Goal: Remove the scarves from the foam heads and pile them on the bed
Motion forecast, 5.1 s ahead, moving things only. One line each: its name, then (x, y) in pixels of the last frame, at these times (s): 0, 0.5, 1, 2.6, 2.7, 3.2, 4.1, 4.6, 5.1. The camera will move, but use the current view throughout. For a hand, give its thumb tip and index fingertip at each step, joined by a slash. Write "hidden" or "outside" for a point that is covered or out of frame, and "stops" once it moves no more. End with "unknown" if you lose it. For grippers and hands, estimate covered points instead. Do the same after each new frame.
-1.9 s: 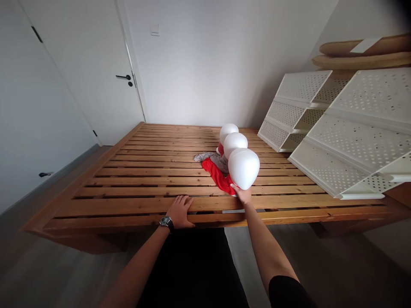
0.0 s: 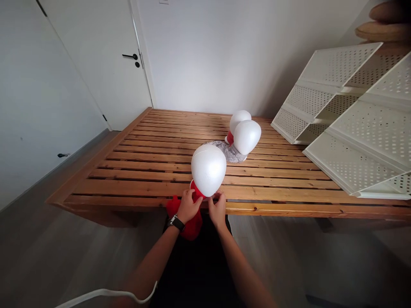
bright red scarf: (189, 216) (191, 218) (191, 215) (190, 217) (190, 217) (190, 207) (195, 203) (198, 208) (197, 211)
left hand: (199, 197)/(196, 190) (203, 196)/(202, 201) (199, 194)/(197, 199) (203, 201)/(202, 202) (202, 201)/(201, 202) (191, 196)/(192, 199) (184, 196)/(186, 197) (195, 197)/(197, 195) (197, 203)/(198, 206)
right hand: (210, 195)/(215, 191) (204, 195)/(205, 204) (209, 194)/(210, 203) (200, 202)/(203, 213) (202, 201)/(205, 210) (218, 195)/(219, 204) (228, 198)/(229, 208) (216, 210)/(205, 219) (200, 207)/(207, 219)

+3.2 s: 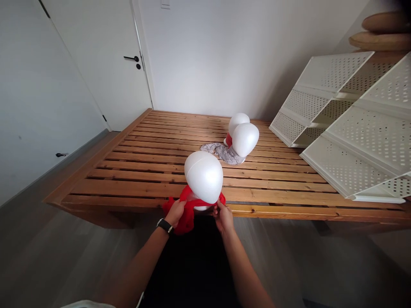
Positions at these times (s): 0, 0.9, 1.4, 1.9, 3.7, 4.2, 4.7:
white foam head: (204, 177) (204, 177) (204, 177) (204, 177) (205, 176) (163, 142) (161, 123)
bright red scarf: (188, 208) (193, 204) (197, 209) (195, 212) (207, 173) stops
left hand: (190, 197)/(191, 200) (183, 197)/(185, 197) (194, 198)/(195, 196) (196, 204)/(196, 207) (205, 204)/(195, 187) (174, 166)/(163, 155) (167, 140)/(159, 134)
right hand: (216, 195)/(217, 205) (226, 199)/(227, 209) (214, 211)/(203, 220) (199, 207)/(205, 220) (214, 194)/(210, 194) (196, 197)/(196, 185) (193, 195)/(195, 184)

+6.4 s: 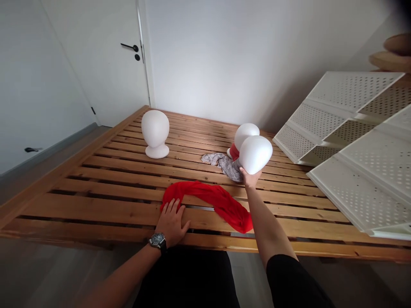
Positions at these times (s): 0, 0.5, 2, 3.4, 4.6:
white foam head: (255, 155) (253, 155) (300, 230) (266, 304) (266, 304)
gray patterned scarf: (224, 163) (224, 163) (224, 271) (201, 271) (197, 265)
right hand: (240, 164)/(258, 161) (245, 154)/(271, 144) (270, 214)/(342, 183) (207, 231)/(207, 241) (207, 236)/(208, 245)

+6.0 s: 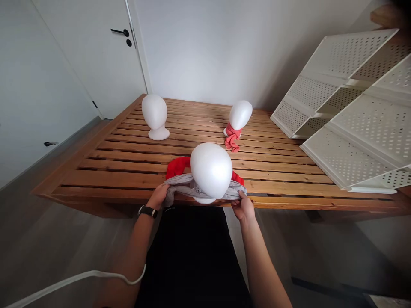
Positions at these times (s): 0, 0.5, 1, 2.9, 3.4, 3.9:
white foam head: (211, 171) (211, 171) (211, 171) (147, 144) (145, 128) (143, 130)
gray patterned scarf: (196, 189) (203, 181) (204, 187) (215, 165) stops
left hand: (175, 181)/(179, 182) (172, 174)/(175, 172) (168, 174)/(168, 173) (165, 173)/(156, 161) (153, 149)/(143, 143) (154, 166)/(136, 158)
right hand: (236, 187)/(237, 190) (236, 177)/(233, 175) (234, 179)/(235, 180) (207, 191)/(206, 183) stops

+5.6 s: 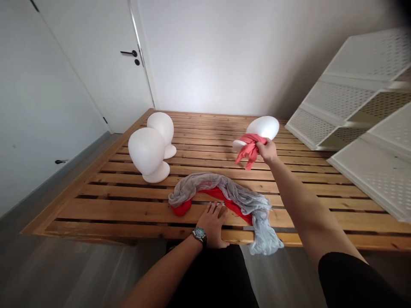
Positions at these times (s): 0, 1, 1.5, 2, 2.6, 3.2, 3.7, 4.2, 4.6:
white foam head: (262, 130) (229, 240) stops
coral pink scarf: (250, 146) (214, 251) (216, 266) (216, 293) outside outside (221, 302) outside outside
left hand: (230, 247)/(230, 210) (209, 235)/(206, 231) (205, 231)/(201, 231) (209, 233)/(205, 228) (208, 233)/(205, 233) (212, 230)/(209, 233) (199, 228)/(198, 231) (198, 225)/(197, 227) (184, 213)/(184, 214)
right hand: (260, 143)/(258, 141) (209, 239)/(214, 227) (204, 252)/(204, 249) (198, 268)/(197, 252) (223, 238)/(219, 242) (209, 229)/(210, 237) (218, 226)/(218, 236) (227, 229)/(225, 234) (246, 210)/(247, 218)

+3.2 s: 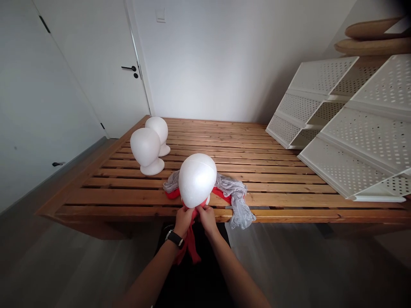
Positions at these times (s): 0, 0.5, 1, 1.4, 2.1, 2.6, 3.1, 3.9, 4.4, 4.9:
white foam head: (197, 181) (197, 181) (197, 181) (197, 181) (197, 181) (153, 178) (126, 176) stops
coral pink scarf: (192, 224) (191, 211) (192, 207) (204, 212) (222, 169) (205, 161) stops
left hand: (198, 204)/(196, 208) (188, 203)/(188, 207) (187, 201)/(187, 205) (176, 193)/(176, 196) (184, 194)/(179, 181) unknown
right hand: (196, 204)/(197, 211) (202, 201)/(203, 210) (209, 201)/(208, 207) (223, 188)/(225, 195) (220, 189)/(219, 182) (198, 214)/(196, 199) (203, 215)/(197, 204) (198, 219)/(196, 204) (199, 225)/(199, 195) (200, 225)/(199, 195)

